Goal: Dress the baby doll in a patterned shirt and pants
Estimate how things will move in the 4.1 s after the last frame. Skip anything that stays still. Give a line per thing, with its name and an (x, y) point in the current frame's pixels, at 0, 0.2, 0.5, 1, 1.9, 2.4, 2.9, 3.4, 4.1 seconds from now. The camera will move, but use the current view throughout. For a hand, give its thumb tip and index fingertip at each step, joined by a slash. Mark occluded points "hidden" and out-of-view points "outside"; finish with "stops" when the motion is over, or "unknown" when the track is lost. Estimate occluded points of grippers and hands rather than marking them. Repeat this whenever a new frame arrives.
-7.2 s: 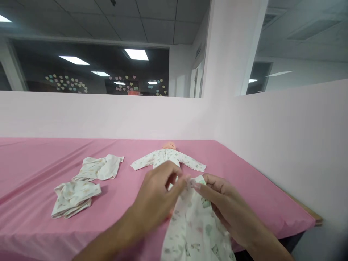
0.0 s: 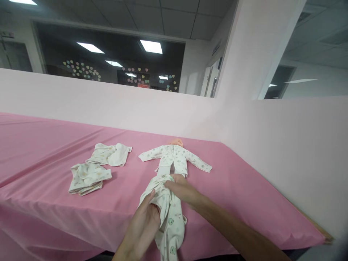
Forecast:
white patterned baby pants: (167, 212) (169, 206) (169, 205) (167, 204) (166, 205) (167, 203) (168, 199) (182, 177) (183, 189)
left hand: (160, 190)/(165, 181) (161, 193)/(161, 190) (168, 196)/(162, 202) (163, 189)/(155, 199) (162, 193)/(161, 188) (154, 186)/(155, 182) (159, 197)/(158, 192) (155, 189)/(155, 189) (187, 176)/(181, 175)

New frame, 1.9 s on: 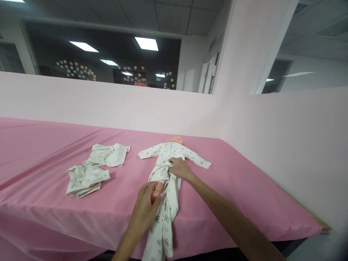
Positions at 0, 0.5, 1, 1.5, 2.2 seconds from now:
white patterned baby pants: (166, 203) (167, 201) (167, 197) (181, 175) (182, 186)
left hand: (161, 192)/(160, 186) (153, 185)/(154, 181) (159, 196)/(158, 191) (154, 188)/(154, 188) (186, 173)/(180, 173)
right hand: (171, 168)/(168, 163) (173, 208)/(176, 197) (170, 222)/(166, 218) (206, 172)/(203, 169) (206, 194)/(203, 196)

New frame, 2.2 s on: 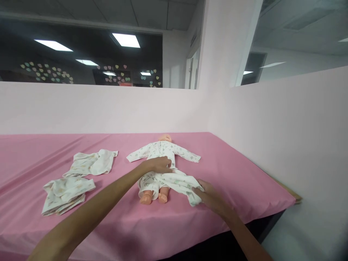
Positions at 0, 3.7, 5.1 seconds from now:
white patterned baby pants: (171, 183) (170, 184) (156, 205)
left hand: (174, 169)/(169, 170) (168, 178)/(170, 181) (164, 178)/(174, 184)
right hand: (194, 186)/(192, 189) (182, 176)/(180, 171) (159, 195)/(163, 202)

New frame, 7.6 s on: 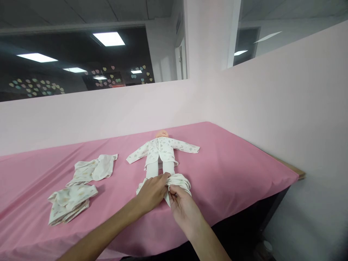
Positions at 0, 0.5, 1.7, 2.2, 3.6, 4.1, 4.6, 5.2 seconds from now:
white patterned baby pants: (173, 184) (169, 175) (159, 187) (163, 178) (167, 180) (167, 180) (164, 180) (163, 169)
white patterned baby shirt: (160, 149) (160, 149) (160, 149) (160, 149) (160, 140) (159, 141) (156, 140) (156, 140)
left hand: (165, 184)/(170, 183) (159, 179)/(164, 168) (142, 181)/(139, 183) (148, 160)/(142, 166) (153, 157)/(152, 147) (149, 157)/(149, 148) (150, 167)/(144, 170) (150, 147)/(143, 153)
right hand: (172, 183)/(176, 183) (174, 192)/(168, 186) (159, 181)/(160, 181) (158, 163)/(161, 164) unknown

